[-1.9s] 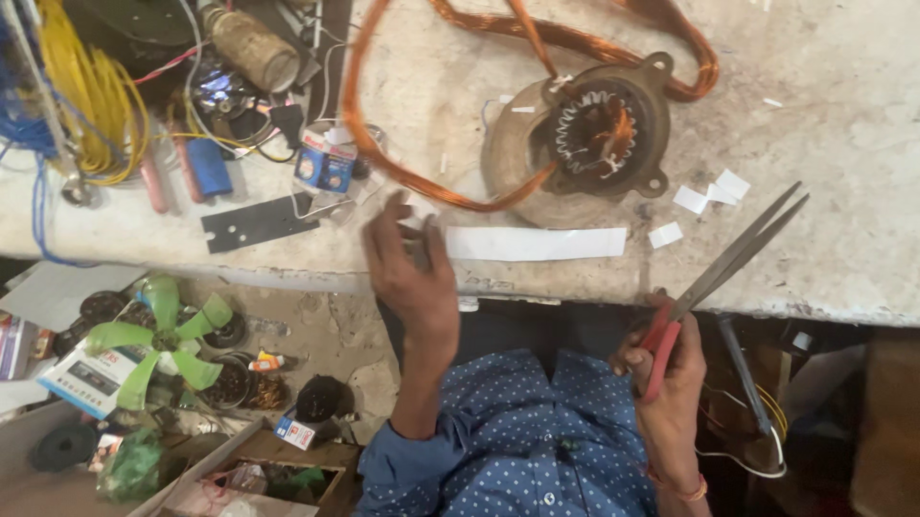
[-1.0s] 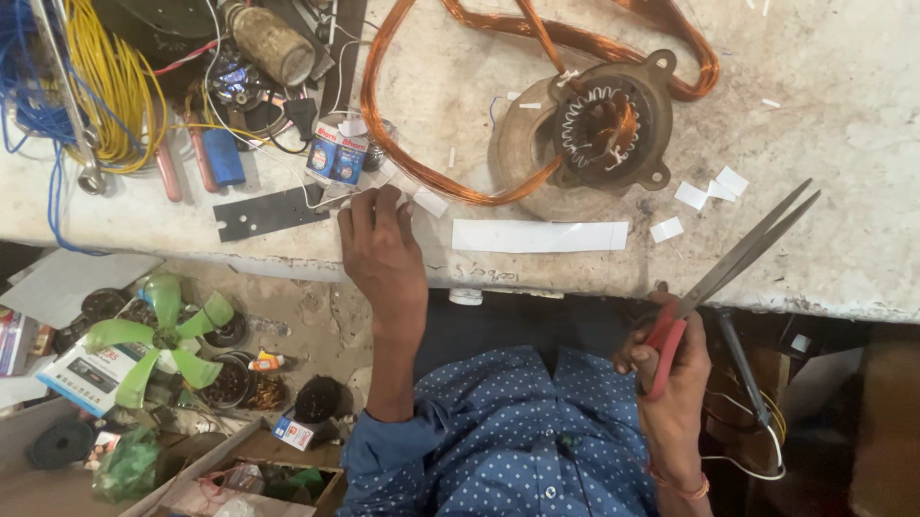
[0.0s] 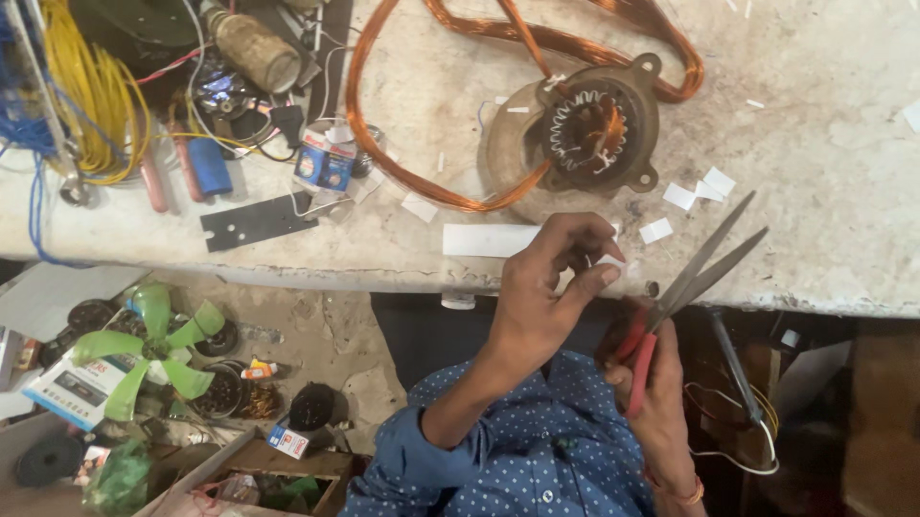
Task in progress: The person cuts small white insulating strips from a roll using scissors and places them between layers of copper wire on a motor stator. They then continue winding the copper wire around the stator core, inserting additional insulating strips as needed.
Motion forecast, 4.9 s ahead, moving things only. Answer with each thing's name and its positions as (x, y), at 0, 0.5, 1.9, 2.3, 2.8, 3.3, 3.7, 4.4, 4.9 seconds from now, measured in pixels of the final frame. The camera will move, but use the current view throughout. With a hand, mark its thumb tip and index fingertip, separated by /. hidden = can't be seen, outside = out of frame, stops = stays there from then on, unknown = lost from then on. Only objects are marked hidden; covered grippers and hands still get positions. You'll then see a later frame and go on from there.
red-handled scissors: (660, 310) (631, 309) (727, 281) (772, 169) (756, 162) stops
round metal motor stator: (598, 129) (598, 129) (598, 129) (598, 129) (598, 129) (598, 129) (598, 132) (624, 139) (602, 142)
copper wire coil loop: (358, 132) (358, 132) (358, 132) (358, 132) (358, 132) (358, 132) (364, 134) (387, 160) (363, 155)
small white insulating paper piece: (611, 263) (626, 237) (637, 239) (638, 246) (639, 253) hidden hidden hidden hidden
left hand: (614, 266)/(605, 233) (629, 248)/(627, 216) (625, 241)/(631, 224) (630, 248)/(637, 226) (636, 251)/(637, 234) (565, 212)/(568, 180) (517, 208)/(523, 170) (538, 231)/(542, 221) (521, 237)/(493, 223)
right hand: (600, 363)/(630, 302) (572, 380)/(598, 320) (650, 317)/(709, 275) (733, 240)/(795, 190) (643, 272)/(653, 238) (679, 206)/(692, 175) (644, 163)/(648, 136) (706, 135)/(698, 124) (661, 141)/(678, 120)

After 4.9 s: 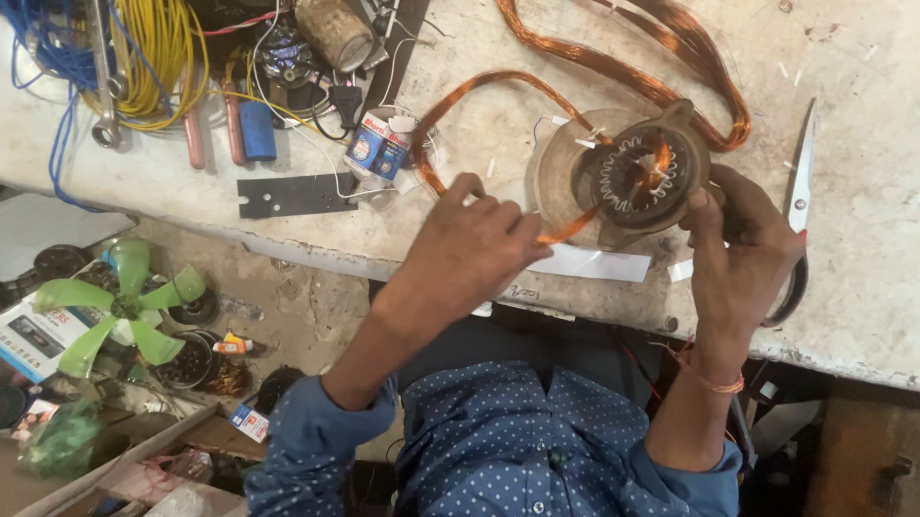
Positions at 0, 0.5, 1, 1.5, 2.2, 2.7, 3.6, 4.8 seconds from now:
copper wire coil loop: (420, 146) (472, 178) (475, 184) (461, 146) (466, 143) (459, 159) (462, 168) (462, 180)
left hand: (548, 253)/(522, 235) (599, 189)/(623, 210) (641, 205)/(648, 216) (520, 217)/(495, 218) (553, 84)/(572, 72) (610, 193)/(640, 171) (615, 185)/(644, 178) (630, 189)/(656, 179)
right hand: (696, 184)/(713, 167) (690, 190)/(708, 164) (618, 188)/(625, 159) (624, 184)/(626, 169) (636, 186)/(639, 169) (643, 191)/(637, 175) (648, 195)/(630, 182) (652, 191)/(638, 180)

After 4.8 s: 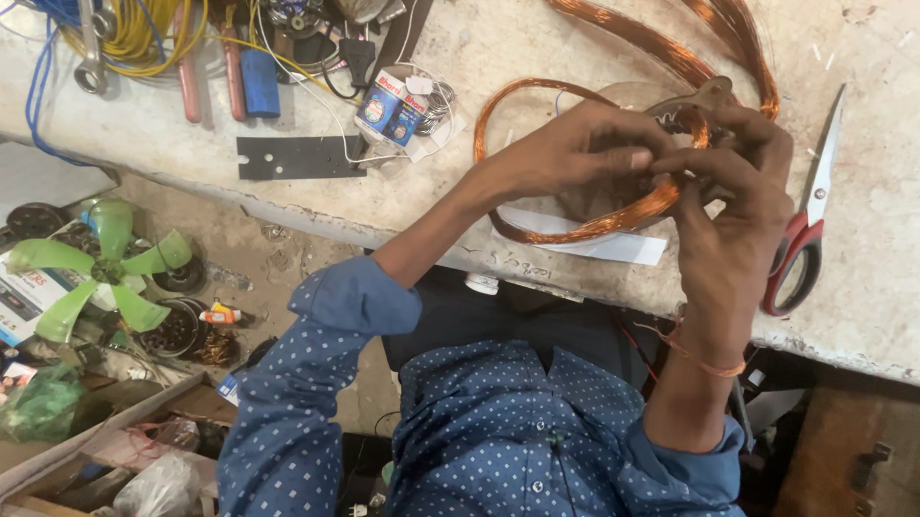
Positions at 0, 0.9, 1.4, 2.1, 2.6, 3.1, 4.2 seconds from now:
copper wire coil loop: (480, 151) (482, 155) (495, 162) (484, 157) (494, 158) (504, 163) (478, 188)
left hand: (650, 170)/(675, 161) (670, 182)/(676, 171) (672, 148)/(658, 159) (700, 133)/(720, 88) (687, 169)/(714, 134) (693, 167)/(702, 146) (634, 124)/(620, 135)
right hand: (671, 173)/(659, 161) (678, 187)/(679, 165) (685, 196)/(687, 178) (706, 179)/(704, 157) (691, 195)/(690, 186) (711, 178)/(707, 168) (747, 116)/(737, 104)

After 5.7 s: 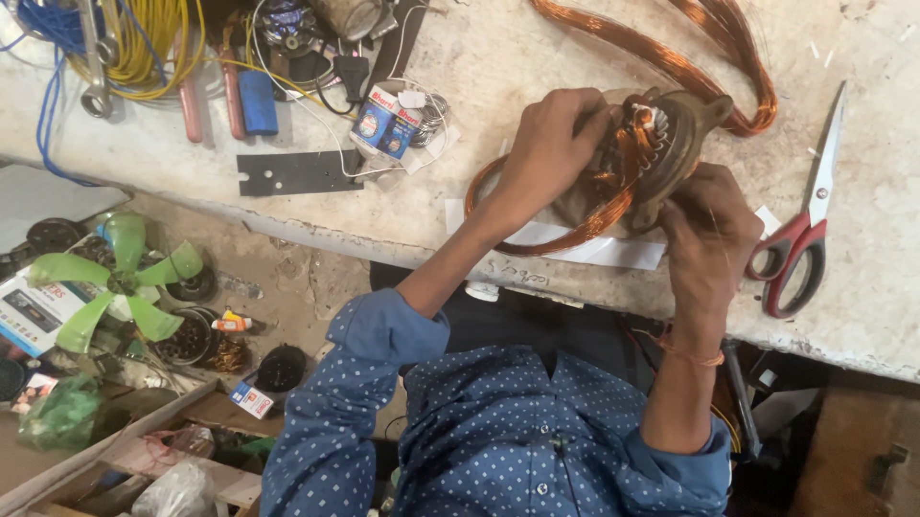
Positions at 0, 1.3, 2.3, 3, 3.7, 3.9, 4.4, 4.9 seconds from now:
copper wire coil loop: (471, 198) (482, 238) (466, 196) (464, 183) (433, 160) (396, 203) (423, 191) (417, 189)
left hand: (614, 112)/(598, 126) (623, 117)/(610, 147) (630, 96)/(619, 57) (624, 170)/(621, 149) (511, 247)/(495, 239) (469, 299)/(456, 277) (606, 200)/(612, 165) (593, 188)/(592, 176)
right hand: (659, 208)/(667, 191) (664, 214)/(668, 181) (664, 214)/(665, 181) (665, 214)/(661, 182) (667, 215)/(669, 178) (667, 212)/(669, 179) (657, 205)/(664, 177) (648, 202)/(650, 178)

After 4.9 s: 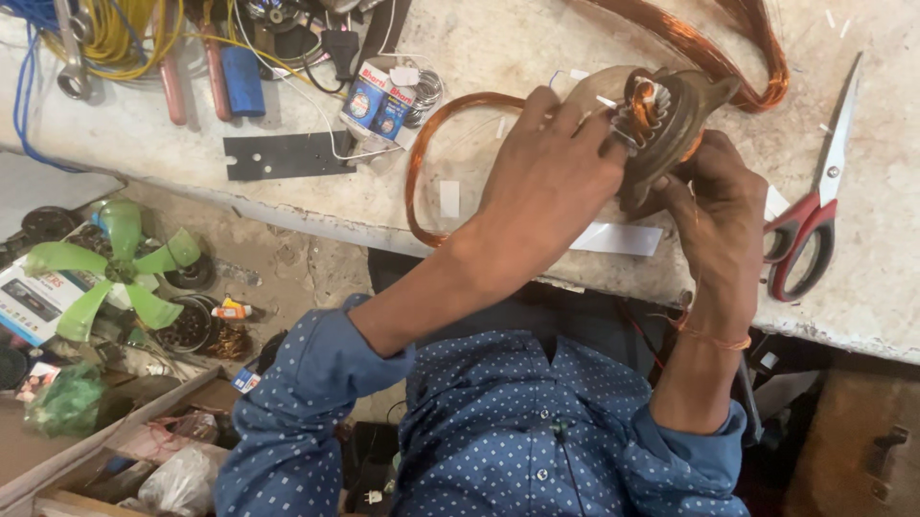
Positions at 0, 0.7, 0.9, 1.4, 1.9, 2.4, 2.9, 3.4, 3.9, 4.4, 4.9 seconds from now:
round metal motor stator: (666, 134) (651, 129) (651, 128) (642, 124) (643, 121) (651, 127) (654, 129) (653, 124) (653, 122) (650, 125) (644, 120)
copper wire coil loop: (413, 172) (410, 169) (410, 169) (408, 169) (408, 166) (407, 168) (406, 168) (417, 198) (410, 213) stops
left hand: (594, 170)/(593, 157) (580, 156)/(599, 136) (575, 152)/(598, 136) (574, 154)/(593, 133) (593, 142)/(596, 129) (593, 153)/(598, 145) (602, 156)/(616, 132) (586, 141)/(588, 120) (588, 157)/(581, 144) (591, 157)/(596, 135) (584, 155)/(595, 154)
right hand: (651, 184)/(653, 159) (647, 170)/(645, 166) (647, 171)/(648, 170) (641, 164)/(642, 166) (641, 166)/(645, 164) (635, 177)/(646, 171) (648, 169)/(652, 169) (640, 153)/(704, 118) (645, 162)/(715, 118) (638, 163)/(707, 129) (633, 159)/(704, 128)

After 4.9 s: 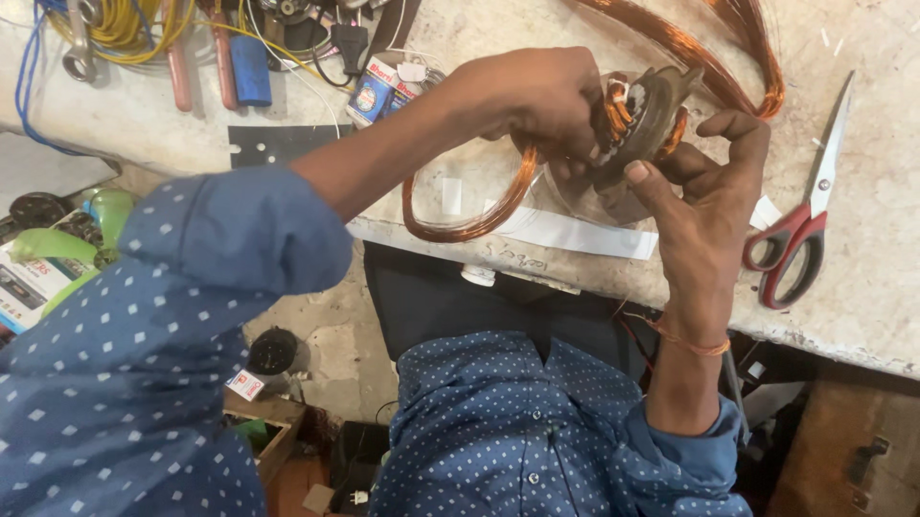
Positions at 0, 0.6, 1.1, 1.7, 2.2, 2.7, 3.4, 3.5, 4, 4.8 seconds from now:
round metal motor stator: (644, 126) (651, 129) (648, 130) (621, 125) (593, 127) (597, 126) (656, 159) (653, 156) (668, 148) (700, 142)
copper wire coil loop: (408, 204) (409, 195) (427, 163) stops
small white insulating paper piece: hidden (582, 141) (581, 38) (514, 70) (514, 70) (514, 70) hidden hidden hidden hidden
left hand: (584, 159)/(594, 158) (555, 147)/(559, 133) (554, 47)/(550, 48) (761, 227)/(800, 192) (725, 274)/(733, 247) (729, 257)/(738, 239) (716, 70)/(703, 42) (657, 106)/(649, 89) (606, 141)/(624, 109) (642, 159)/(665, 127)
right hand: (632, 164)/(702, 137) (641, 163)/(712, 139) (639, 164)/(704, 144) (614, 158)/(684, 126) (574, 159)/(630, 142) (583, 158)/(637, 142) (632, 210)/(695, 195) (625, 212)/(692, 198) (631, 209)/(704, 180) (653, 208)/(739, 164)

